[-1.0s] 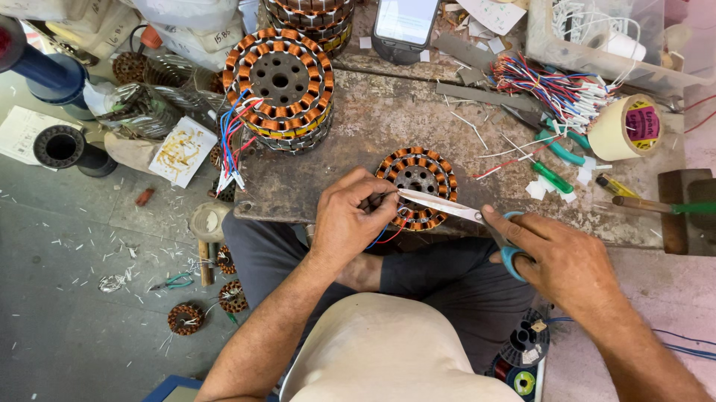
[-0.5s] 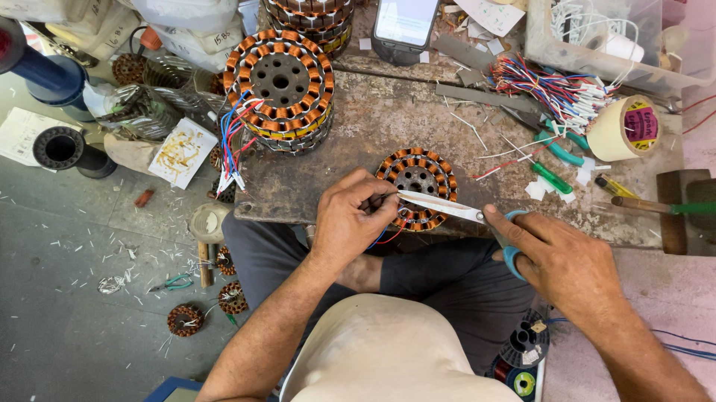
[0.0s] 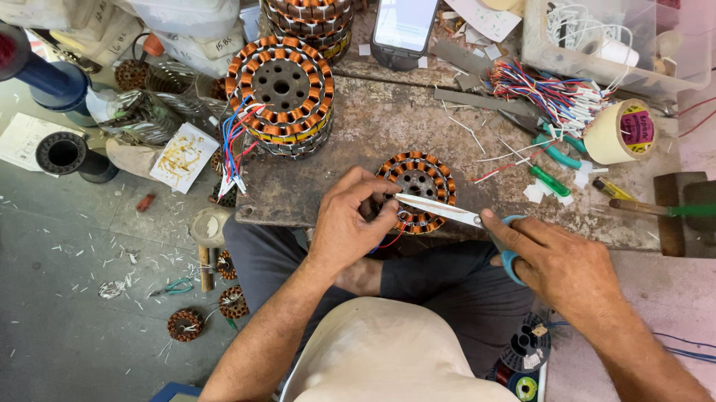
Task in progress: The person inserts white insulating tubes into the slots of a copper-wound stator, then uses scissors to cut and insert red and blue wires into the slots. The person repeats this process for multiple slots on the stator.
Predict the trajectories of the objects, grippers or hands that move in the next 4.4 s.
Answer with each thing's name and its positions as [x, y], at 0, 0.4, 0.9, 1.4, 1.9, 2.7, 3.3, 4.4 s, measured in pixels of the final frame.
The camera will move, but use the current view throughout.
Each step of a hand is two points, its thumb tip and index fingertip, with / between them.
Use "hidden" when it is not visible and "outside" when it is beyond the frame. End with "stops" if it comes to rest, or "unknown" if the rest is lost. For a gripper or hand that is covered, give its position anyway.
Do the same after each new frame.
scissors with teal handles: [473, 220] [477, 221] [507, 206] [487, 193] [452, 167] stops
left hand: [397, 206]/[397, 192] [403, 192]/[402, 186] [368, 139]/[360, 130] [389, 203]/[376, 184] [384, 207]/[384, 195] stops
right hand: [513, 263]/[482, 211] [511, 268]/[486, 213] [502, 263]/[512, 200] [500, 241]/[488, 191] [402, 208]/[403, 193] [402, 210]/[406, 196] [409, 201]/[412, 198] [400, 206]/[404, 193]

